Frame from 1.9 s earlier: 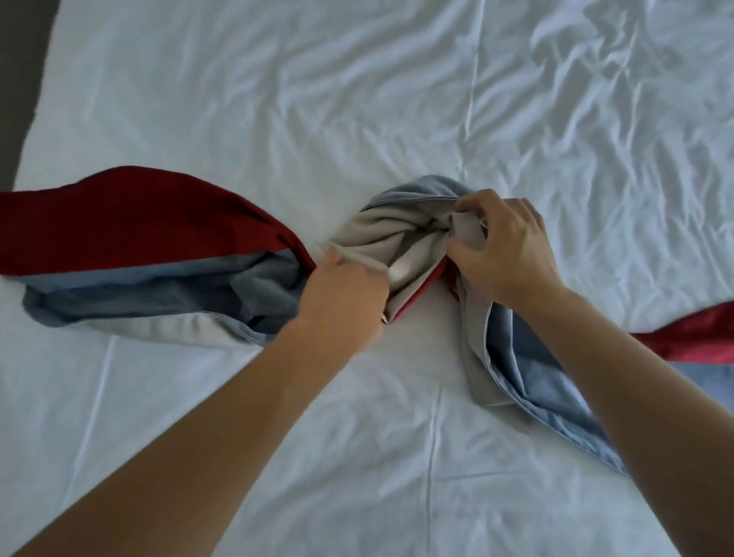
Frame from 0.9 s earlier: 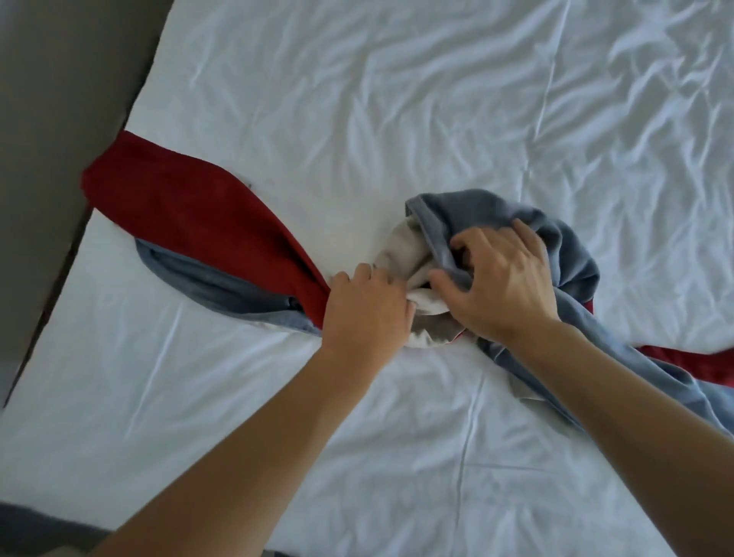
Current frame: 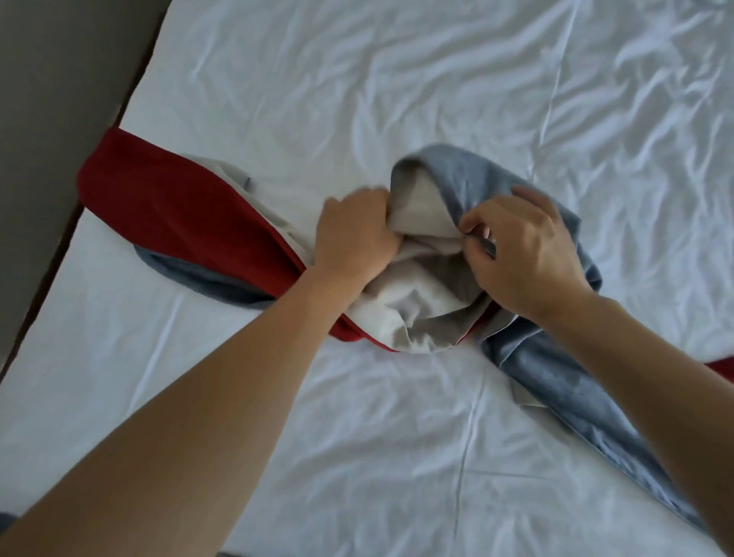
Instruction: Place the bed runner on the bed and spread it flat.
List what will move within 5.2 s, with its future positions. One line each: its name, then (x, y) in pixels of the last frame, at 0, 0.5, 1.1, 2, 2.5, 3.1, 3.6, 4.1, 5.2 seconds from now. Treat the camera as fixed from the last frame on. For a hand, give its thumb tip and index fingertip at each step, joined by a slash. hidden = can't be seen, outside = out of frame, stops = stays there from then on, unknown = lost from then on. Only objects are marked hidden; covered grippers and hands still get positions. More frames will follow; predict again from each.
blue-grey and red bed runner: (447, 258) (456, 293) (449, 276) (487, 238) (481, 223) (456, 199) (461, 214) (464, 233) (233, 220)
left hand: (400, 223)/(386, 222) (399, 304)/(396, 303) (378, 229)/(388, 229) (327, 238)/(334, 234) (305, 184)/(330, 187) (273, 101)/(276, 97) (221, 167)/(229, 165) (263, 249)/(228, 260) (122, 187)/(115, 190)
right hand: (475, 231)/(466, 227) (407, 225)/(415, 190) (454, 221)/(451, 221) (366, 270)/(374, 240) (322, 244)/(351, 186) (334, 149)/(338, 127) (310, 214)/(324, 189) (271, 238)/(311, 246) (152, 136)/(124, 133)

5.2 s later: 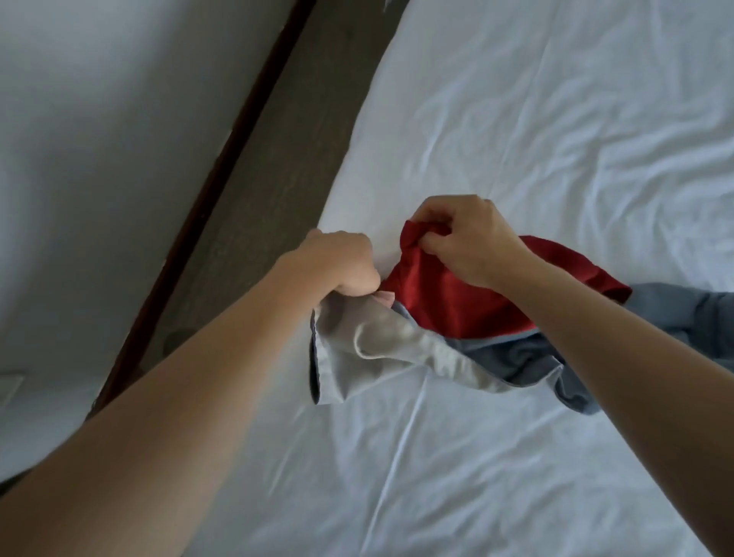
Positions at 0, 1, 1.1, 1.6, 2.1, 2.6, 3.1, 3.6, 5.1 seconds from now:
blue-grey and red bed runner: (533, 345) (462, 291) (477, 304) (645, 340) (677, 366) (710, 406) (731, 431) outside outside
left hand: (365, 275)/(356, 276) (302, 199)/(296, 200) (315, 195)/(301, 177) (408, 341)/(410, 339) (415, 386)/(420, 386) (509, 428)/(518, 419) (603, 464)/(621, 461) outside/(712, 484) outside
right hand: (432, 240)/(406, 235) (409, 181)/(412, 152) (422, 192)/(423, 164) (495, 375)/(511, 364) (530, 411)/(524, 403) (595, 438)/(588, 429) (680, 491)/(664, 482) outside outside

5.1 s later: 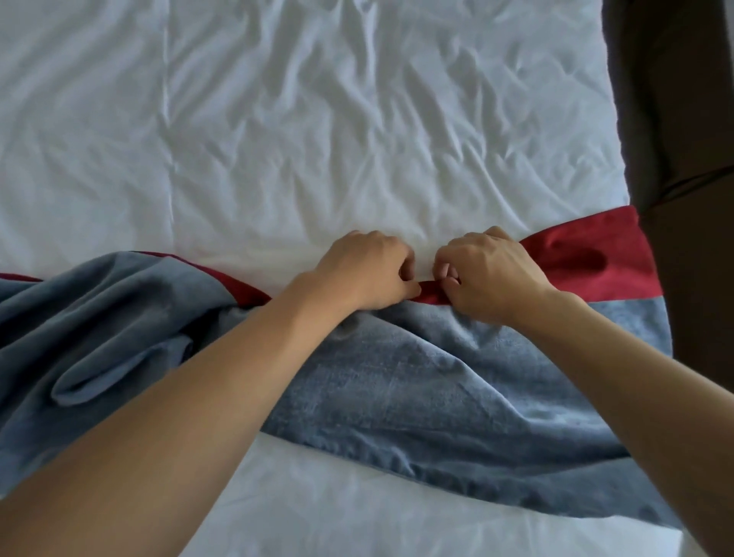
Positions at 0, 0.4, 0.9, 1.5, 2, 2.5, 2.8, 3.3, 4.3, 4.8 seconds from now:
blue-grey and red bed runner: (333, 379) (329, 374) (324, 357) (327, 378) (326, 365) (325, 359) (325, 354) (298, 335) (272, 328) (258, 321)
left hand: (420, 283)/(409, 275) (422, 267)/(417, 259) (409, 253)/(396, 246) (443, 287)/(401, 304) (432, 265)/(427, 260) (436, 241)/(424, 239) (436, 248)/(428, 246) (390, 230)/(369, 228) (338, 240)/(326, 211) (316, 216)/(327, 209)
right hand: (448, 276)/(438, 279) (454, 249)/(450, 247) (476, 224)/(471, 222) (458, 242)/(444, 241) (464, 235)/(455, 232) (458, 242)/(449, 226) (471, 233)/(465, 216) (430, 226)/(427, 199) (384, 207)/(380, 204) (383, 198)/(381, 197)

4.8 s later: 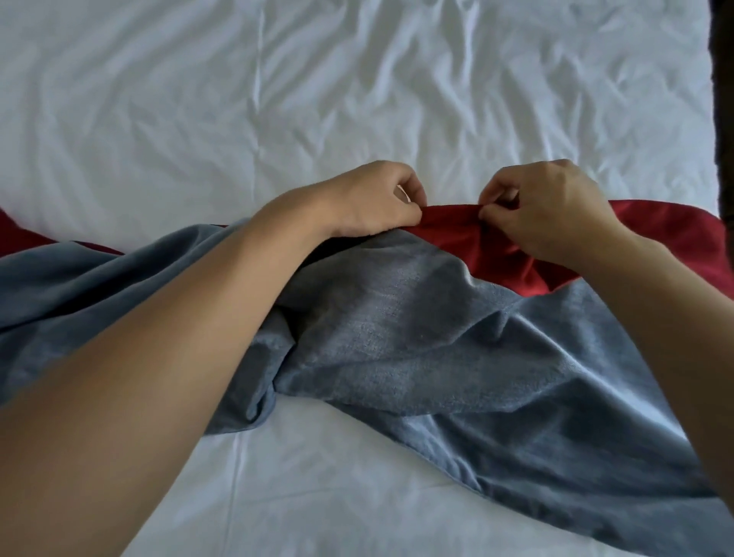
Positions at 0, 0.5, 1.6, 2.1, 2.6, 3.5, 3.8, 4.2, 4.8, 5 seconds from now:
blue-grey and red bed runner: (338, 316) (324, 321) (245, 316) (234, 327) (231, 313) (181, 311) (183, 310) (176, 309) (108, 297) (59, 293)
left hand: (413, 215)/(424, 209) (399, 232)/(386, 215) (243, 192)/(225, 230) (234, 257)/(238, 239) (220, 189)/(221, 181) (140, 221)/(168, 222) (124, 187)/(153, 180) (126, 178)/(129, 176) (46, 174)/(30, 169) (11, 161)/outside
right hand: (482, 204)/(478, 202) (448, 207)/(451, 203) (336, 208)/(334, 184) (295, 244)/(282, 243) (260, 168)/(266, 166) (189, 166)/(182, 169) (166, 172)/(173, 169) (140, 165)/(144, 163) (78, 162)/(90, 150) (41, 139)/(64, 135)

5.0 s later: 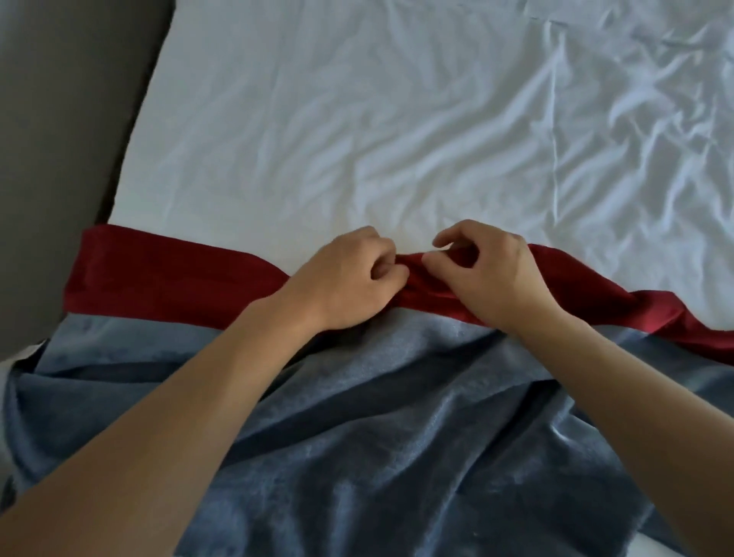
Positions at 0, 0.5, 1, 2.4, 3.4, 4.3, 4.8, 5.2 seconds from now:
blue-grey and red bed runner: (447, 408) (461, 395) (390, 415) (160, 420) (569, 406) (657, 420) (682, 419) outside
left hand: (396, 263)/(371, 279) (371, 239)/(366, 229) (264, 330)/(267, 301) outside (605, 310)/(601, 275) (705, 303)/(701, 292) outside outside
right hand: (431, 246)/(436, 241) (461, 237)/(459, 243) (346, 278)/(343, 263) outside/(6, 359) (661, 314)/(660, 292) outside outside outside

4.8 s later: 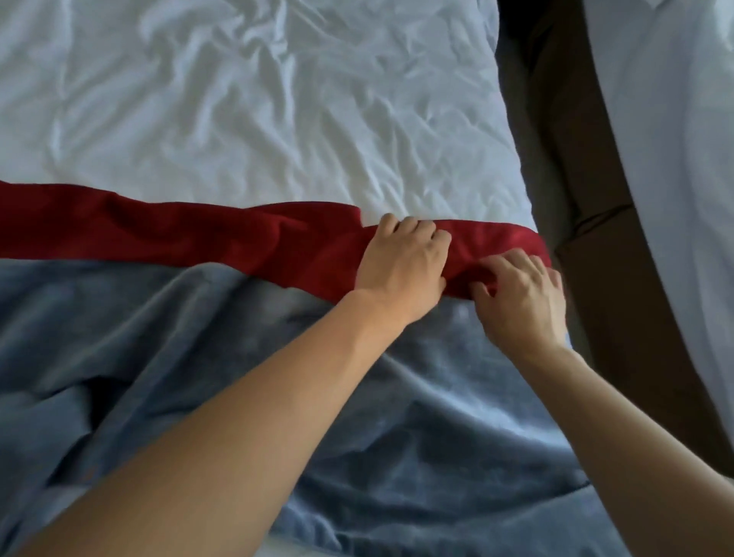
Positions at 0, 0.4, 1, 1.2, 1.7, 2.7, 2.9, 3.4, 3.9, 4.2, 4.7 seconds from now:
blue-grey and red bed runner: (235, 345) (326, 341) (322, 364) (253, 365) (204, 388) (113, 453) (2, 463) outside outside outside outside
left hand: (443, 271)/(438, 248) (494, 264)/(501, 265) (477, 299)/(483, 279) (426, 371)/(425, 358) (371, 520)/(364, 512) outside outside outside outside outside outside
right hand: (480, 283)/(482, 266) (543, 274)/(533, 271) (519, 306)/(518, 295) (459, 379)/(455, 377) (408, 519)/(410, 528) outside outside outside outside outside outside

